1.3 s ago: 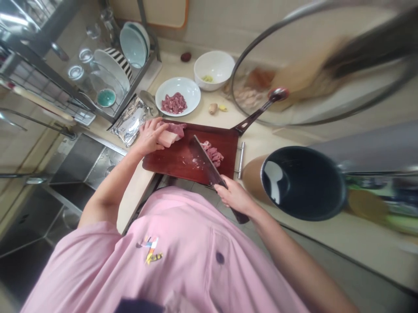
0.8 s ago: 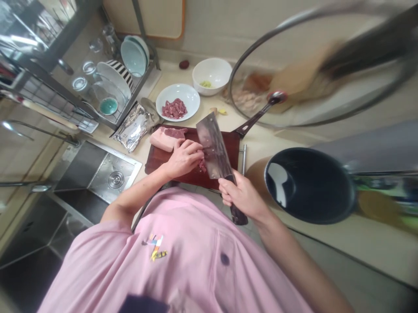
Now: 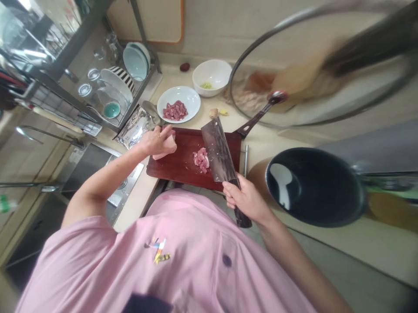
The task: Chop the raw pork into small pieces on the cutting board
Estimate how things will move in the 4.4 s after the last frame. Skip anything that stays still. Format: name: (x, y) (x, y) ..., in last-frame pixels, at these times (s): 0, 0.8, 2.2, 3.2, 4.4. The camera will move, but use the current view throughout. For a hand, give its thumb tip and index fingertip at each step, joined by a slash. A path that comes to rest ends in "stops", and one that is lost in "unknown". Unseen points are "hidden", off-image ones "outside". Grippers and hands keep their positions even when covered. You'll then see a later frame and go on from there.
steel cleaver with dark handle: (220, 158) hidden (182, 151) (174, 143) (172, 144)
large skin-on raw pork slab: (164, 144) (170, 147) stops
left hand: (171, 149)/(170, 123) (173, 162)/(172, 152) (176, 161)/(172, 152) stops

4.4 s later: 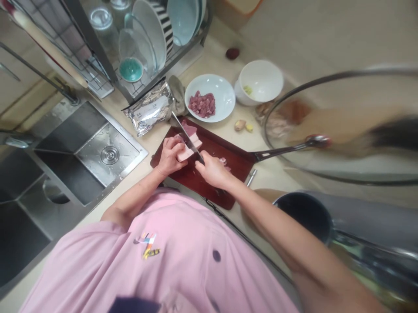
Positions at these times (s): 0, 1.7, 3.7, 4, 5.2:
steel cleaver with dark handle: (189, 139) (222, 168) (210, 171) (206, 170) (190, 163)
large skin-on raw pork slab: (187, 143) (207, 57) (216, 77) stops
small skin-on raw pork chunk: hidden (191, 140) (179, 156) (183, 155) (183, 152)
left hand: (187, 158)/(185, 150) (217, 65)/(210, 43) (175, 161)/(186, 143) (184, 158)/(178, 139) (187, 158)/(185, 150)
right hand: (199, 165)/(199, 165) (223, 195)/(221, 194) (212, 196)/(209, 190) unknown

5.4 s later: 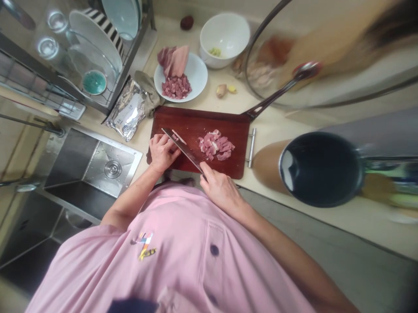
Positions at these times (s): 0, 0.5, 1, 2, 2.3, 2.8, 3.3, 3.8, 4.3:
steel cleaver with dark handle: (184, 150) (185, 151) (173, 138) (217, 113) (220, 133) (214, 138) (209, 132) (176, 139) (171, 136)
small skin-on raw pork chunk: (173, 143) (172, 143) (173, 142) (176, 143) (163, 149) (164, 147) (174, 137) (164, 141) (164, 142)
left hand: (180, 147)/(177, 141) (180, 147)/(178, 142) (182, 148)/(178, 144) (177, 140)/(180, 137) (175, 146)/(184, 144) (171, 143)/(175, 138) (168, 132)/(164, 123) (158, 135)/(158, 132) (159, 137)/(160, 135)
right hand: (203, 177)/(200, 164) (204, 176)/(201, 165) (191, 161)/(188, 153) (224, 150)/(224, 150) (221, 160)/(225, 160) (216, 164)/(218, 164) (211, 159)/(217, 161) (185, 163)/(190, 162) (180, 161)/(183, 161)

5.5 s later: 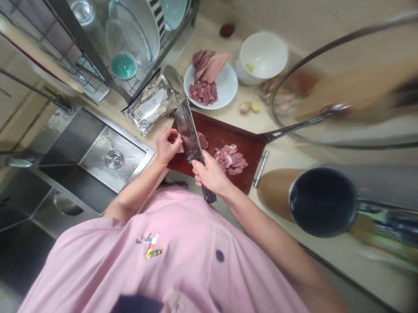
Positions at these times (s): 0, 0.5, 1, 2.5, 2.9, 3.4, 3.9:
steel cleaver with dark handle: (189, 133) (185, 123) (184, 122) (180, 121) (184, 125) (187, 133) (186, 133)
right hand: (191, 161)/(194, 160) (185, 150)/(186, 144) (185, 149)/(187, 144) (184, 147)/(185, 143) (187, 153)/(188, 149) (188, 158)/(192, 154) (187, 158)/(190, 154)

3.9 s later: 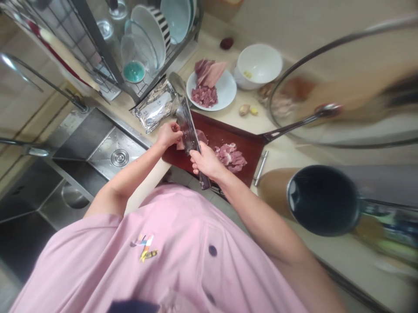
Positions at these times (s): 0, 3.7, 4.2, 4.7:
small skin-on raw pork chunk: (183, 141) (183, 140) (184, 141) (197, 141)
left hand: (181, 134)/(179, 132) (184, 144)/(182, 142) (186, 141)/(181, 140) (186, 139)/(180, 138)

